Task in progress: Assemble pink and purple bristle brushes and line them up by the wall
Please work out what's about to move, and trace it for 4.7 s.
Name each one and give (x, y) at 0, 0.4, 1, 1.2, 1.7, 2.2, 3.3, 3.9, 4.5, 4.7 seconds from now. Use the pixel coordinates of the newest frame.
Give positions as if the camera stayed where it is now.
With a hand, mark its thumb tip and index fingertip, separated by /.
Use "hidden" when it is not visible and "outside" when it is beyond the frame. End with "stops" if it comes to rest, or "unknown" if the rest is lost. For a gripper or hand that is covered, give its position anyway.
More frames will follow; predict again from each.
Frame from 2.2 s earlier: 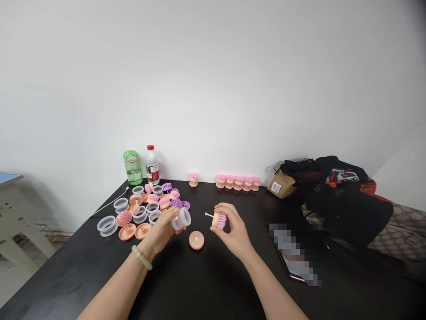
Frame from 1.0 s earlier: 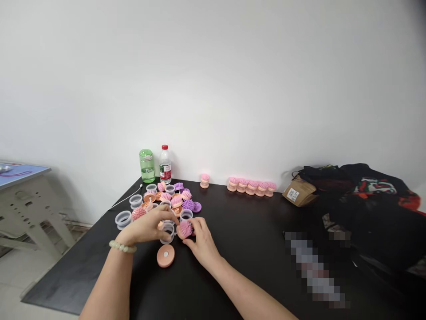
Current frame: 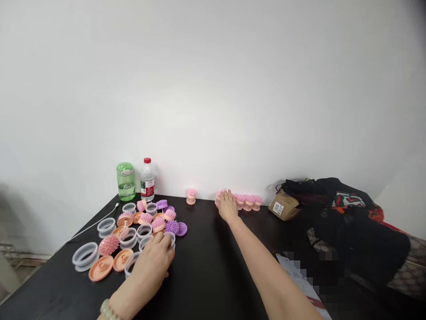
peach round brush cap: (160, 285) (125, 292) (129, 304) stops
pink bristle brush head: (219, 196) (215, 208) (210, 261) (210, 262) (208, 262) (210, 262) (212, 263) (214, 255) (215, 269) (215, 269)
clear plastic brush body: (217, 209) (214, 213) (199, 266) (200, 267) (197, 266) (198, 265) (200, 270) (193, 258) (198, 266) (199, 269)
peach round brush cap: (218, 204) (213, 216) (191, 269) (191, 268) (188, 267) (189, 266) (191, 271) (197, 269) (205, 269) (206, 271)
left hand: (164, 275)/(172, 262) (183, 271)/(191, 258) (197, 267)/(196, 258) (196, 265)/(194, 258) (194, 267)/(191, 258) (198, 267)/(194, 260) (200, 273)/(193, 265) (196, 259)/(190, 251) (201, 265)/(197, 260) (202, 261)/(194, 267)
right hand: (219, 204)/(219, 193) (215, 211)/(214, 206) (197, 269)/(200, 251) (196, 267)/(199, 257) (203, 263)/(201, 249) (203, 272)/(203, 242) (203, 276)/(202, 254) (210, 269)/(210, 242) (196, 279)/(198, 257) (199, 277)/(198, 259)

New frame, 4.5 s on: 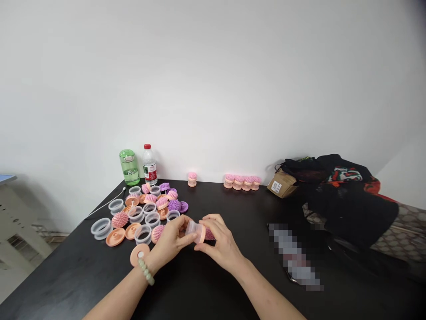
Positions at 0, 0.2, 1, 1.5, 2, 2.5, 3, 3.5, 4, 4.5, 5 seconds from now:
pink bristle brush head: (209, 234) (209, 234) (209, 234) (194, 231) (190, 231) (187, 229) (184, 228) (185, 228) (189, 225) (183, 218) (185, 224)
clear plastic brush body: (193, 230) (193, 231) (187, 237) (183, 237) hidden hidden hidden hidden hidden hidden hidden
peach round brush cap: (201, 234) (201, 235) (224, 229) (205, 232) (198, 229) (191, 220) stops
pink bristle brush head: (192, 176) (192, 176) (192, 176) (192, 176) (192, 176) (192, 176) (192, 176) (192, 176) (192, 176) (190, 175) (200, 185)
clear plastic brush body: (192, 180) (192, 180) (192, 180) (192, 180) (192, 180) (192, 180) (192, 180) (192, 180) (192, 180) (189, 179) (197, 189)
left hand: (198, 232)/(195, 229) (199, 228)/(193, 234) (181, 242)/(194, 226) (180, 246)/(198, 224) (179, 242)/(193, 220) (179, 224)/(187, 220) (176, 233)/(187, 222) (183, 232)/(188, 216) (187, 236)/(197, 219) (185, 232)/(196, 217) (183, 230)/(192, 213)
right hand: (194, 242)/(196, 226) (197, 240)/(195, 227) (224, 236)/(223, 226) (208, 240)/(204, 226) (203, 240)/(197, 225) (198, 248)/(191, 221) (200, 244)/(194, 227) (199, 244)/(194, 229) (198, 214)/(194, 199) (188, 179)/(190, 174) (198, 189)/(203, 181)

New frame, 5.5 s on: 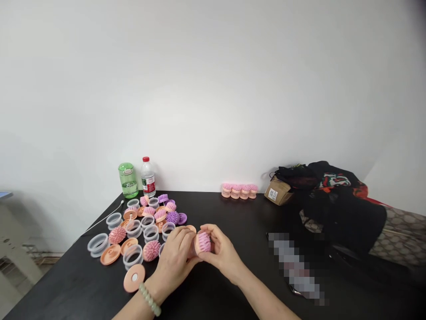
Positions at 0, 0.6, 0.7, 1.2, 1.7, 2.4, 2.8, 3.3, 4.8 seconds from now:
pink bristle brush head: (203, 242) (203, 243) (202, 244) (202, 245) (204, 247) (205, 247) (206, 251) (217, 234) hidden
clear plastic brush body: (195, 245) (193, 246) (192, 246) (192, 247) (193, 248) (194, 249) (194, 250) (188, 237) (193, 246)
peach round brush cap: hidden hidden hidden hidden hidden hidden hidden (181, 241) (202, 249)
left hand: (202, 252)/(200, 235) (199, 251)/(196, 239) (199, 251)/(196, 240) (198, 250)/(197, 240) (197, 249)/(198, 242) (199, 253)/(198, 245) (204, 258)/(198, 242) (192, 245)/(191, 229) (193, 242)/(186, 249)
right hand: (200, 255)/(201, 231) (200, 254)/(198, 242) (201, 255)/(197, 242) (201, 256)/(197, 238) (199, 263)/(196, 234) (201, 261)/(196, 239) (203, 258)/(197, 248) (214, 241)/(212, 226) (198, 258)/(199, 242)

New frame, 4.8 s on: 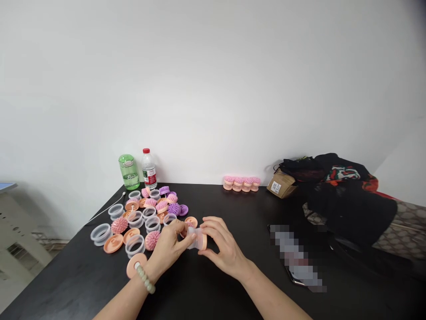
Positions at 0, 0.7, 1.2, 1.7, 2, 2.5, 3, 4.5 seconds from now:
pink bristle brush head: hidden hidden hidden (215, 230) (215, 230) (215, 230) (205, 242) hidden
clear plastic brush body: (194, 237) (192, 237) (195, 235) (186, 229) (192, 245) (185, 245) (181, 241) hidden
peach round brush cap: (203, 240) (200, 237) (203, 236) (211, 227) (225, 211) (221, 222) (209, 229) (187, 219)
left hand: (194, 232)/(187, 240) (192, 228)/(186, 239) (194, 234)/(194, 231) (185, 221)/(182, 231) (196, 245)/(195, 236) (187, 249)/(196, 235) (183, 243)/(191, 230) (174, 233)/(184, 222)
right hand: (199, 249)/(200, 233) (203, 248)/(197, 241) (199, 247)/(199, 226) (212, 233)/(210, 227) (223, 214)/(230, 214) (221, 229)/(222, 224) (207, 254)/(203, 227) (222, 192)/(223, 182)

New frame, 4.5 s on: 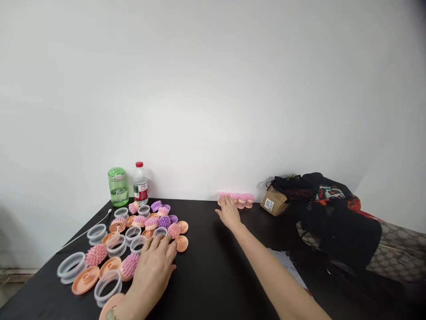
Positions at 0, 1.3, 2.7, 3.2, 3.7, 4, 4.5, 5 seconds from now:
pink bristle brush head: (223, 196) (201, 264) (201, 260) (203, 263) (201, 272) (217, 258) (206, 250) (200, 234)
clear plastic brush body: hidden (189, 267) (189, 266) (192, 267) (187, 274) (185, 271) (178, 255) (192, 271)
peach round brush cap: hidden (182, 272) (183, 272) (185, 270) (181, 275) (177, 278) (188, 260) (201, 272)
left hand: (166, 260)/(177, 246) (187, 268)/(191, 257) (188, 272)/(192, 264) (189, 275)/(193, 264) (193, 285)/(192, 269) (195, 286)/(192, 270) (188, 263)/(184, 248) (199, 287)/(191, 261)
right hand: (217, 209)/(218, 198) (197, 270)/(199, 245) (197, 285)/(198, 246) (197, 275)/(198, 252) (196, 292)/(193, 265) (210, 271)/(211, 249) (203, 262)/(204, 240) (195, 280)/(195, 262)

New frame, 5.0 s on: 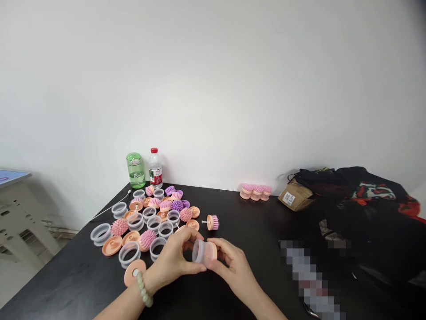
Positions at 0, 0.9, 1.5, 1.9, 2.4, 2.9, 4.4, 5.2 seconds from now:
pink bristle brush head: (212, 222) (212, 222) (212, 222) (206, 228) (196, 219) (199, 219) stops
clear plastic brush body: (202, 253) (193, 256) (190, 249) (188, 246) (185, 238) (188, 242) (188, 246) hidden
peach round brush cap: (210, 255) (209, 244) (210, 245) (210, 244) (200, 232) (206, 233) hidden hidden
assembled pink bristle brush: (246, 191) (246, 191) (246, 191) (246, 191) (246, 191) (246, 191) (213, 231) (207, 248)
left hand: (208, 267)/(201, 244) (189, 261)/(201, 245) (179, 252)/(201, 235) (187, 252)/(194, 236) (182, 242)/(191, 228) (186, 250)/(195, 234) (204, 256)/(201, 227) (207, 257)/(200, 244)
right hand: (204, 260)/(205, 245) (211, 253)/(210, 244) (214, 226)/(219, 211) (207, 249)/(207, 224) (196, 236)/(195, 222) (206, 223)/(207, 219) (213, 231)/(219, 215) (208, 259)/(208, 228)

